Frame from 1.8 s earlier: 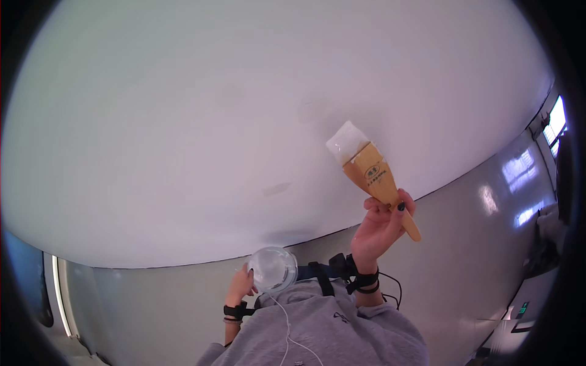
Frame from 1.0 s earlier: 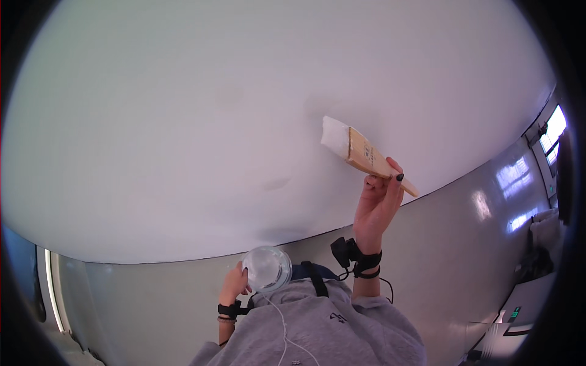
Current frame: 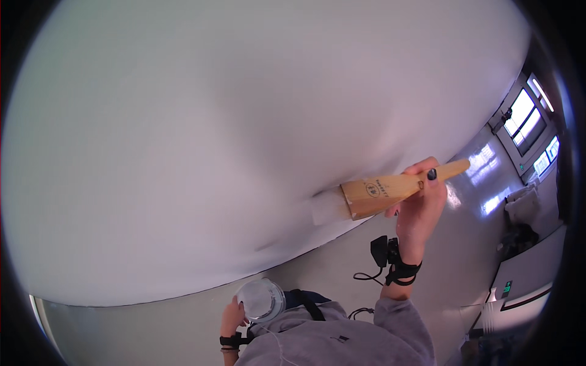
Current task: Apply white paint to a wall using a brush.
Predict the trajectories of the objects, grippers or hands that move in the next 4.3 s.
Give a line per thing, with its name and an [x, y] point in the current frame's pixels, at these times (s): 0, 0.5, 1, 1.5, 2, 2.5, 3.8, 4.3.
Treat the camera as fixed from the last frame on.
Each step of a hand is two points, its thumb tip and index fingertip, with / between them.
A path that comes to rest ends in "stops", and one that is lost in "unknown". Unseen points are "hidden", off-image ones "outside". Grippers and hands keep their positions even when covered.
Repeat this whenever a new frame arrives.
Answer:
wide wooden paintbrush: [383, 192] [409, 216] [412, 217] [410, 214] [416, 213] [420, 225] [427, 251] [336, 248]
clear plastic paint tub: [260, 301] [257, 301] [254, 303] [257, 303] [257, 304] [257, 305] [253, 304] [245, 307]
left hand: [243, 304]/[239, 300] [241, 304]/[239, 303] [238, 306]/[235, 304] [238, 304]/[238, 301] [241, 305]/[239, 306] [242, 306]/[240, 308] [235, 305]/[234, 304] [228, 311]/[228, 308]
right hand: [436, 167]/[407, 172] [463, 195]/[438, 198] [469, 194]/[444, 194] [468, 197]/[444, 196] [472, 195]/[453, 195] [470, 217]/[457, 211] [462, 264]/[449, 250] [336, 273]/[353, 253]

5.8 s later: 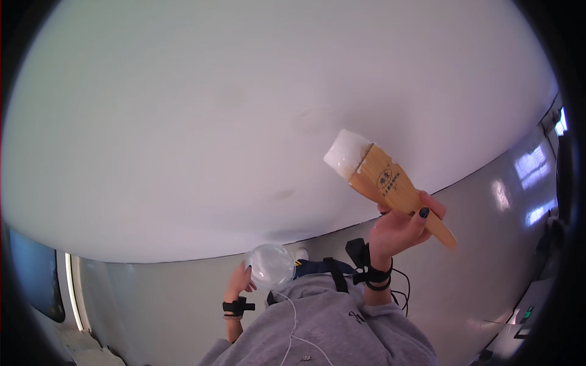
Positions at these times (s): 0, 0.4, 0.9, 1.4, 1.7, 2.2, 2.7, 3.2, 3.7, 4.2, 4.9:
wide wooden paintbrush: [386, 183] [292, 251] [281, 278] [280, 266] [304, 250] [371, 207] [431, 193] [438, 183] [433, 179] [434, 174] [406, 179]
clear plastic paint tub: [270, 266] [277, 259] [274, 275] [266, 272] [273, 253] [305, 222] [340, 232] [344, 221] stops
left hand: [249, 268]/[250, 263] [257, 260]/[250, 253] [263, 280]/[255, 271] [248, 270]/[243, 264] [246, 250]/[247, 245] [265, 199]/[277, 202] [296, 192]/[306, 198] [296, 180]/[306, 183] [295, 184]/[306, 188] stops
right hand: [429, 212]/[425, 195] [300, 250]/[298, 246] [283, 277]/[279, 269] [288, 268]/[286, 263] [326, 246]/[318, 242] [400, 205]/[390, 199] [473, 178]/[452, 186] [490, 148]/[455, 168] [478, 139]/[456, 176] [483, 135]/[463, 170] [462, 130]/[435, 170]

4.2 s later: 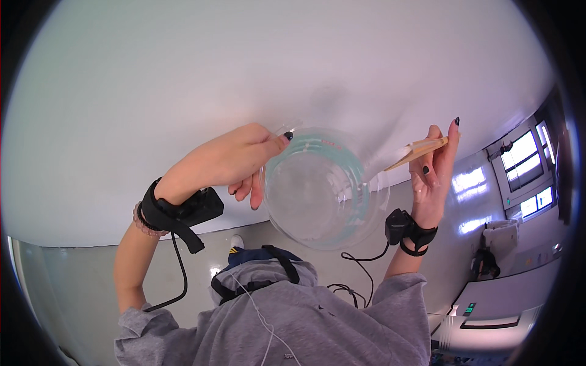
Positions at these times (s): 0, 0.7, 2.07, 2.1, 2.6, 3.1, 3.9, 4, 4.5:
wide wooden paintbrush: [410, 154] [387, 154] [414, 154] [414, 154] [420, 156] [421, 144] [400, 134] [401, 134] [406, 136]
clear plastic paint tub: [321, 188] [324, 193] [322, 195] [322, 195] [326, 196] [335, 196] [307, 228] stops
left hand: [280, 145]/[286, 151] [284, 147]/[286, 153] [284, 151]/[285, 157] [284, 152]/[285, 157] [287, 152]/[289, 156] [297, 154]/[294, 175] [275, 195]/[275, 217] [274, 196]/[274, 217] [270, 199]/[277, 204]
right hand: [456, 126]/[438, 152] [442, 117]/[415, 148] [461, 131]/[445, 157] [461, 131]/[445, 159] [451, 134]/[439, 148] [453, 142]/[440, 139] [441, 146]/[425, 136] [441, 144]/[426, 134] [446, 146]/[432, 140]

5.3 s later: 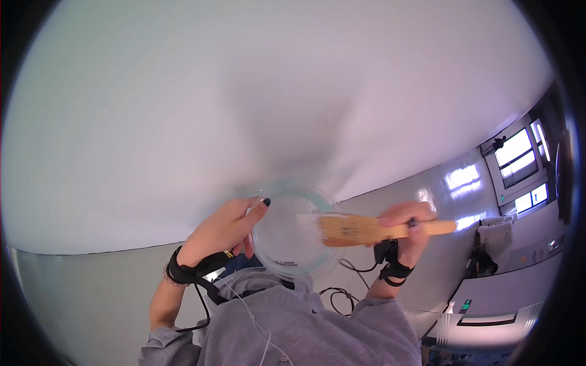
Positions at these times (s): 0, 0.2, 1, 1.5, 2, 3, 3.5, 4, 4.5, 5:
wide wooden paintbrush: [363, 230] [310, 236] [290, 249] [295, 237] [335, 222] [381, 169] [406, 174] [384, 175] stops
clear plastic paint tub: [293, 229] [293, 220] [290, 227] [283, 231] [279, 232] [283, 259] stops
left hand: [267, 205]/[268, 212] [268, 200]/[267, 211] [264, 205]/[260, 211] [260, 210]/[256, 224] [249, 217]/[251, 221] [253, 250]/[254, 251] stops
right hand: [408, 222]/[387, 222] [318, 244]/[314, 236] [297, 253]/[286, 255] [307, 234]/[300, 237] [377, 211]/[356, 214] [422, 185]/[406, 177] [438, 191]/[427, 184] [426, 197]/[411, 186] stops

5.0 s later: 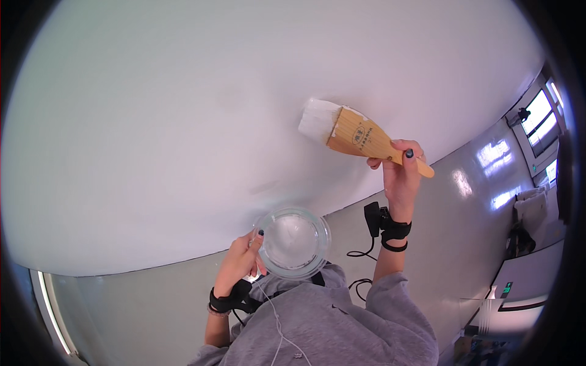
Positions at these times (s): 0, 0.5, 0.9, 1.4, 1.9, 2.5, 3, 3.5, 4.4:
wide wooden paintbrush: [361, 136] [355, 151] [354, 137] [350, 127] [365, 133] [350, 128] [357, 135] [341, 121] [335, 125]
right hand: [413, 154]/[392, 145] [409, 166]/[389, 158] [412, 169]/[388, 155] [403, 162]/[381, 149] [413, 171]/[396, 153] [403, 160]/[380, 147] [406, 168]/[389, 152] [398, 152]/[372, 139] [396, 155]/[371, 143]

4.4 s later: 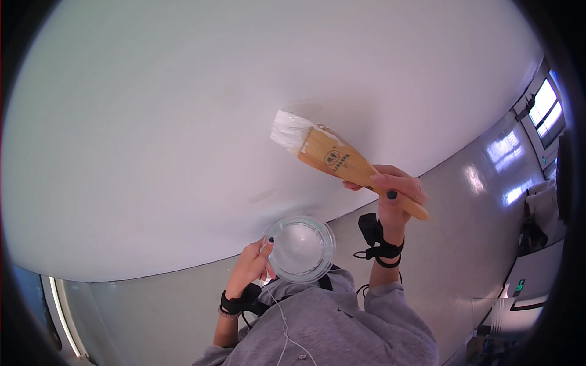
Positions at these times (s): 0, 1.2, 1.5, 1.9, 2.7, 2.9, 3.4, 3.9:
wide wooden paintbrush: [340, 159] [338, 145] [341, 133] [399, 142] [358, 154] [381, 166] [346, 151] [396, 145]
right hand: [397, 186]/[373, 176] [402, 176]/[376, 161] [403, 167]/[378, 153] [434, 173]/[421, 157] [400, 181]/[386, 167] [414, 193]/[402, 180] [396, 186]/[378, 169] [430, 180]/[418, 164]

